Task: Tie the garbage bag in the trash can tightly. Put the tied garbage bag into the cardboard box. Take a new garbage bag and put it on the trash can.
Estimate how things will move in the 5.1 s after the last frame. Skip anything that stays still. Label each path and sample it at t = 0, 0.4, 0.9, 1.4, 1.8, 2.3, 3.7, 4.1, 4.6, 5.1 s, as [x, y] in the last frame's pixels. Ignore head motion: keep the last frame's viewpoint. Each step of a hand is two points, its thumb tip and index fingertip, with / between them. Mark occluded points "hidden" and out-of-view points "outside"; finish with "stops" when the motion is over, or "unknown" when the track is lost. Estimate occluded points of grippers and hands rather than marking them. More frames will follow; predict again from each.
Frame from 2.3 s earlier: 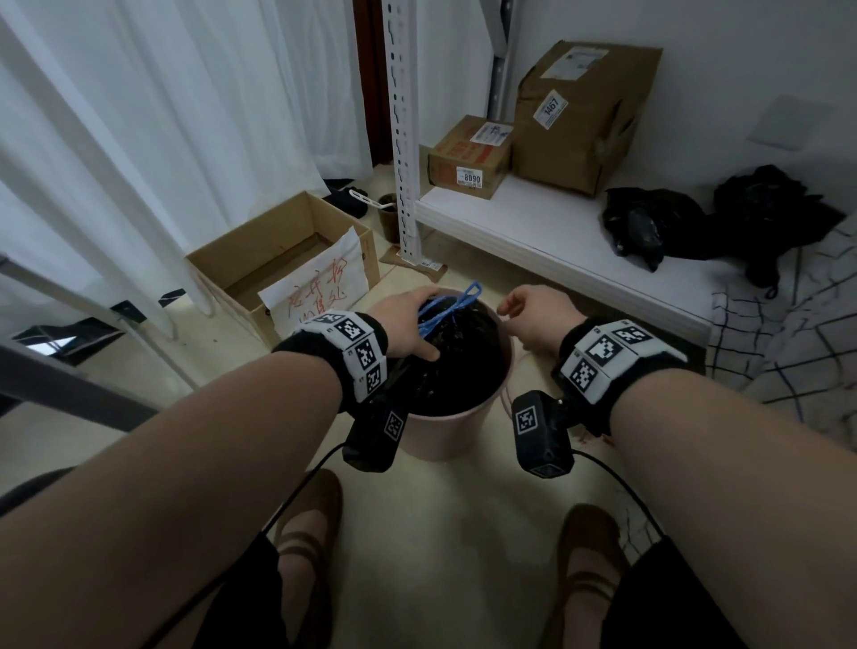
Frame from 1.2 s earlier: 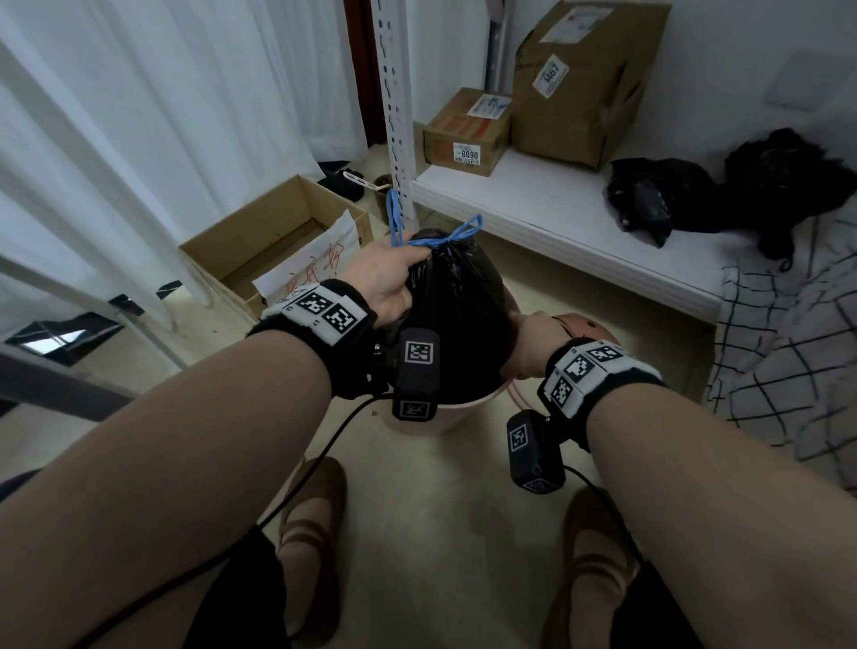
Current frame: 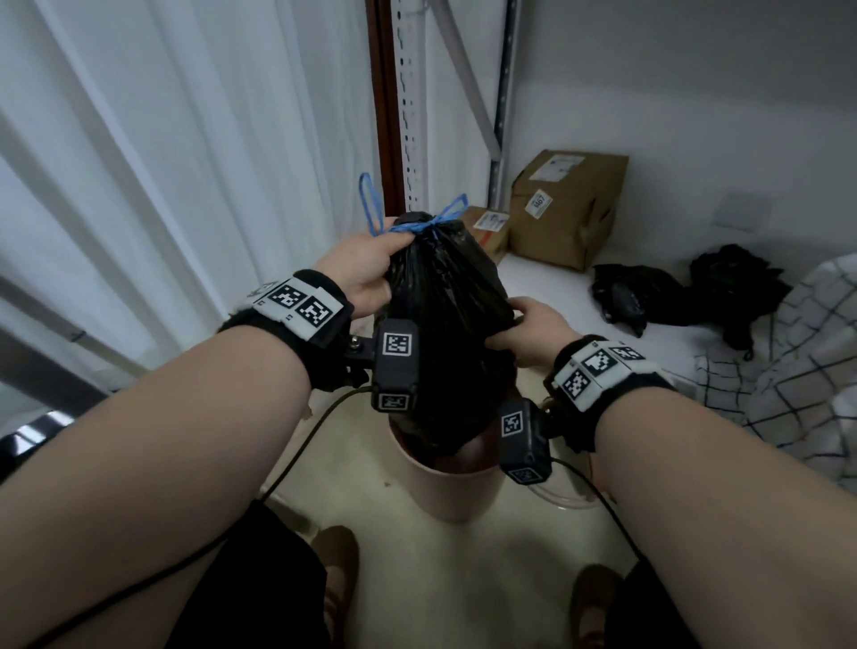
black garbage bag with blue drawstring: [449, 332] [409, 251] [352, 227] [313, 251] [302, 296] [326, 292] stops
empty black garbage bag: [643, 294] [643, 294] [643, 294] [643, 294] [643, 294] [643, 294] [643, 294] [643, 294] [568, 312] [513, 310]
left hand: [414, 238]/[432, 225] [363, 150]/[383, 131] [316, 174]/[316, 158] [293, 217]/[289, 204] [284, 265]/[280, 255] [293, 308]/[291, 299] [546, 274]/[548, 281] [559, 295]/[561, 302] [560, 293]/[543, 258] [514, 227]/[534, 221]
right hand: [482, 346]/[492, 311] [447, 246]/[471, 244] [386, 238]/[398, 240] [340, 261]/[347, 264] [337, 305]/[328, 290] [353, 310]/[342, 301] [601, 317]/[594, 314] [610, 328]/[611, 327] [560, 271]/[548, 263] [546, 203]/[529, 244]

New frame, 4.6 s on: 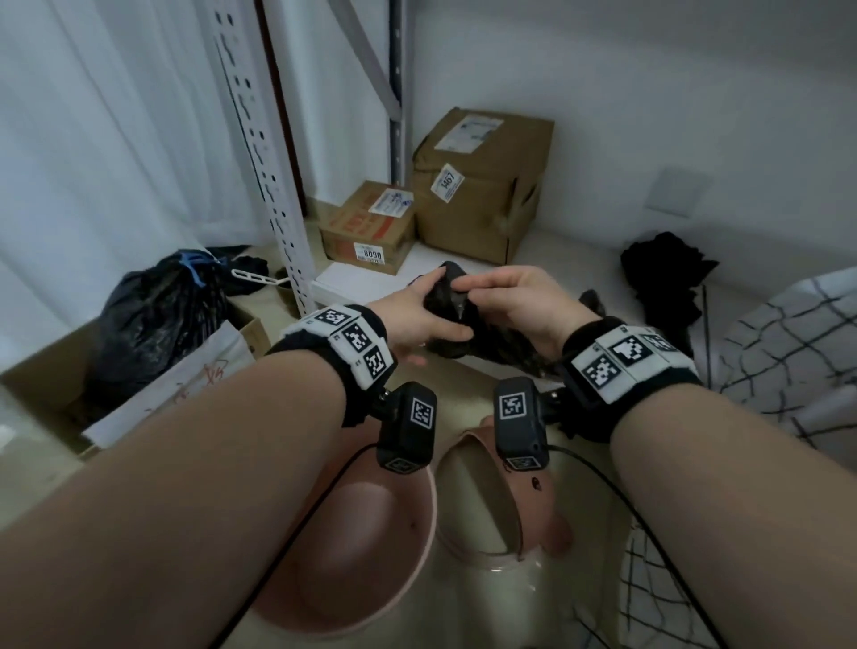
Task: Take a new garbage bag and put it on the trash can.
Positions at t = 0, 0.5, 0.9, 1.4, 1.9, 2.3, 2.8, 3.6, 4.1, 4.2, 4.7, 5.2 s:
empty black garbage bag: [489, 332] [407, 359] [353, 429] [338, 427] [307, 269] [328, 437] [337, 509] [333, 498] [327, 501] [333, 498] [343, 507] [346, 531]
left hand: [472, 333]/[451, 274] [378, 262]/[416, 248] [267, 343]/[289, 332] [206, 360]/[218, 361] [96, 220]/[169, 178] [91, 281]/[179, 261] [205, 499]/[214, 478] [198, 411]/[213, 414] [160, 466]/[159, 472] [155, 443]/[179, 441] [226, 476]/[237, 455] [268, 519]/[266, 497]
right hand: [471, 301]/[453, 291] [430, 219]/[410, 287] [356, 373]/[310, 367] [266, 355]/[313, 315] [405, 194]/[391, 116] [437, 296]/[402, 283] [372, 334]/[361, 356] [317, 442]/[355, 394] [384, 409]/[378, 408] [406, 429]/[385, 416] [384, 434]/[380, 429] [378, 492]/[394, 473]

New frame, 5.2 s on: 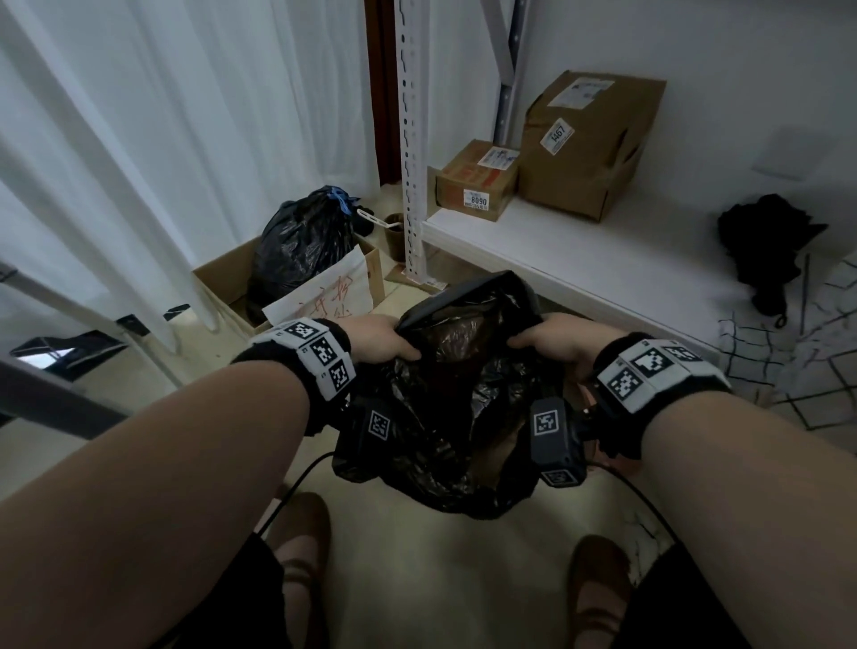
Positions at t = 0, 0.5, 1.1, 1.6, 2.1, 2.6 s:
empty black garbage bag: [459, 395] [460, 405] [467, 410] [467, 399] stops
left hand: [420, 355]/[411, 349] [415, 344]/[408, 346] [401, 340]/[415, 338] [413, 365]/[435, 319] [396, 348]/[416, 313] [383, 339]/[410, 321]
right hand: [501, 349]/[507, 348] [503, 352]/[514, 347] [545, 340]/[518, 337] [534, 356]/[525, 336] [532, 341]/[527, 321] [541, 343]/[528, 329]

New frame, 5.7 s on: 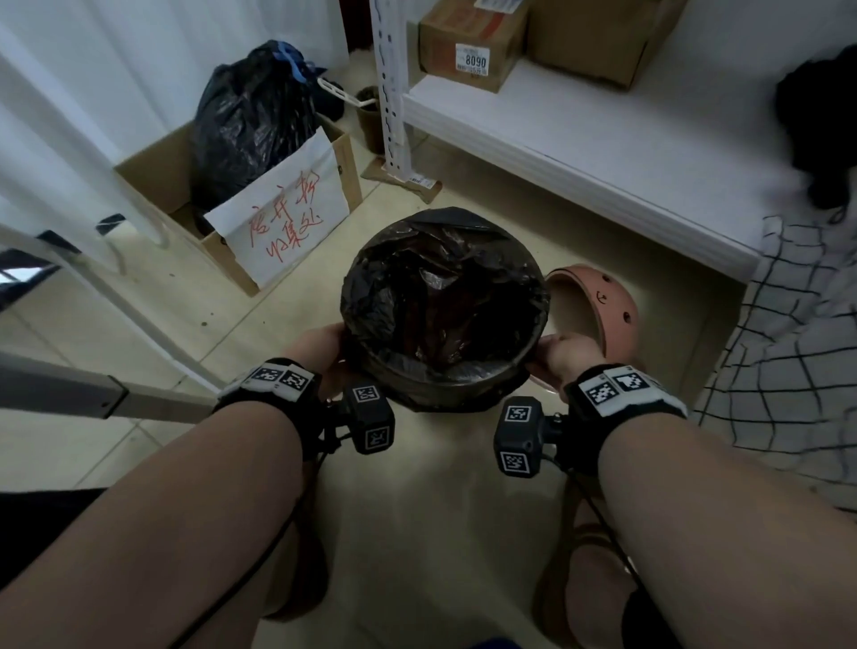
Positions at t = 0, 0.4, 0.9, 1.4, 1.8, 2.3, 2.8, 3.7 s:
empty black garbage bag: [445, 310] [445, 306] [442, 291] [441, 302] [442, 309] [444, 320] [444, 318] [440, 328]
left hand: [354, 333]/[362, 328] [348, 249]/[352, 254] [393, 219]/[406, 226] [395, 200]/[399, 234] [387, 220]/[396, 249] [375, 222]/[388, 249] [374, 249]/[378, 267] [457, 245]/[456, 267]
right hand: [538, 351]/[537, 342] [544, 257]/[537, 255] [522, 238]/[508, 235] [512, 246]/[505, 256] [523, 243]/[498, 276] [526, 257]/[496, 295] [523, 256]/[506, 286] [464, 272]/[446, 273]

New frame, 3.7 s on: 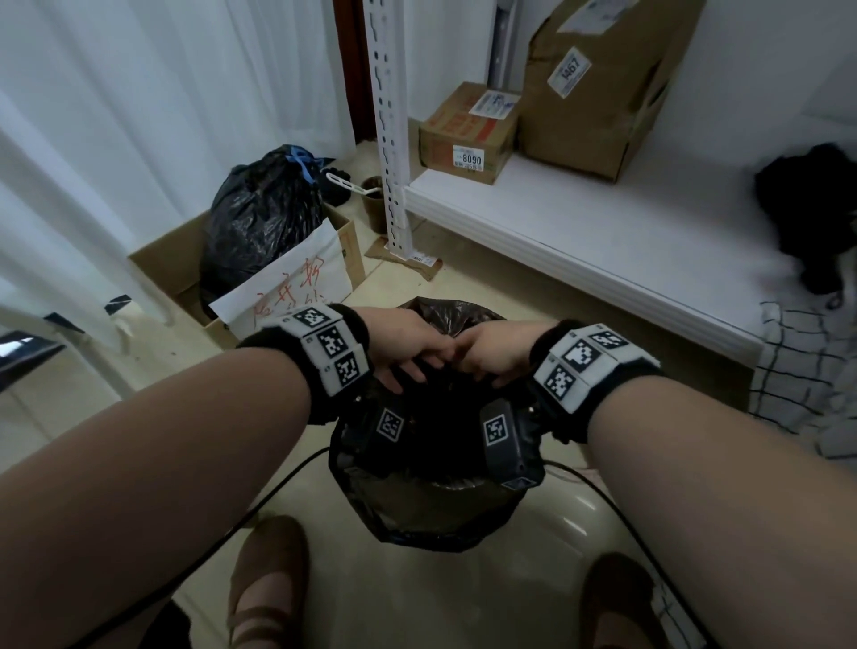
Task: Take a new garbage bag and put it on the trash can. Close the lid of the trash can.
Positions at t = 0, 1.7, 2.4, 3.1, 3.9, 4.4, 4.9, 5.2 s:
empty black garbage bag: [439, 426] [443, 398] [450, 406] [470, 427] [470, 415] [480, 415] [457, 428] [457, 428]
pink bear-face trash can lid: [581, 441] [581, 441] [581, 441] [581, 441] [593, 390] [622, 377] [783, 359] [600, 336]
left hand: [455, 342]/[455, 362] [418, 402]/[421, 364] [411, 402]/[399, 353] [521, 336]/[513, 306] [540, 331]/[542, 339] [539, 321]/[538, 315] [520, 284]/[487, 258] [440, 275]/[445, 263]
right hand: [463, 368]/[445, 366] [474, 377]/[473, 355] [536, 393]/[546, 358] [619, 382]/[620, 392] [609, 411]/[631, 387] [676, 378]/[682, 370] [789, 293]/[785, 268] [642, 240]/[650, 187]

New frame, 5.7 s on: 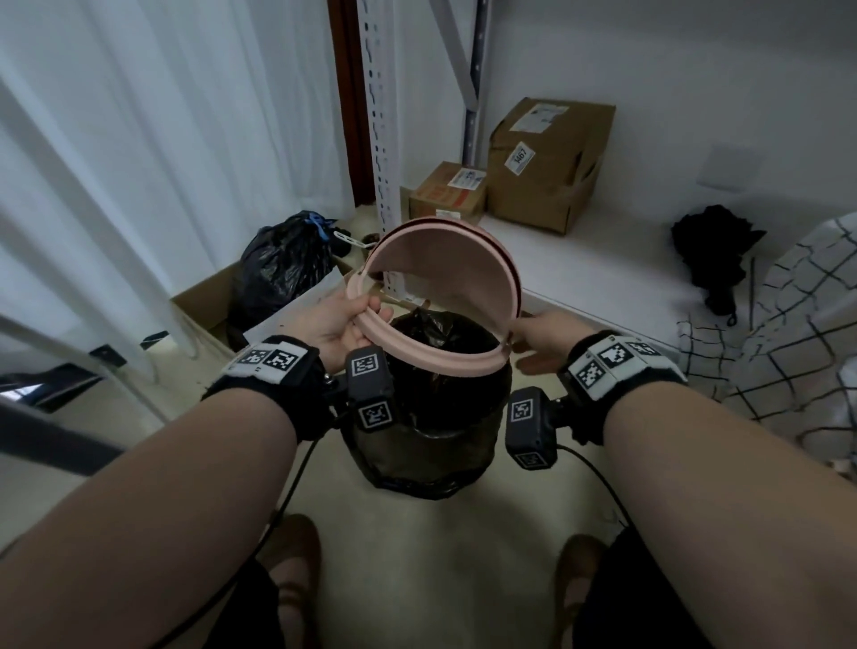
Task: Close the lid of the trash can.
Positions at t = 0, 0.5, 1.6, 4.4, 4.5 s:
pink bear-face trash can lid: [437, 297] [443, 332] [437, 361] [441, 376] [441, 377]
left hand: [366, 298]/[373, 289] [378, 363]/[376, 357] [369, 380]/[376, 381] unknown
right hand: [503, 329]/[506, 344] [501, 364]/[512, 365] [488, 377]/[493, 379] [503, 389]/[503, 389] [502, 389]/[502, 392]

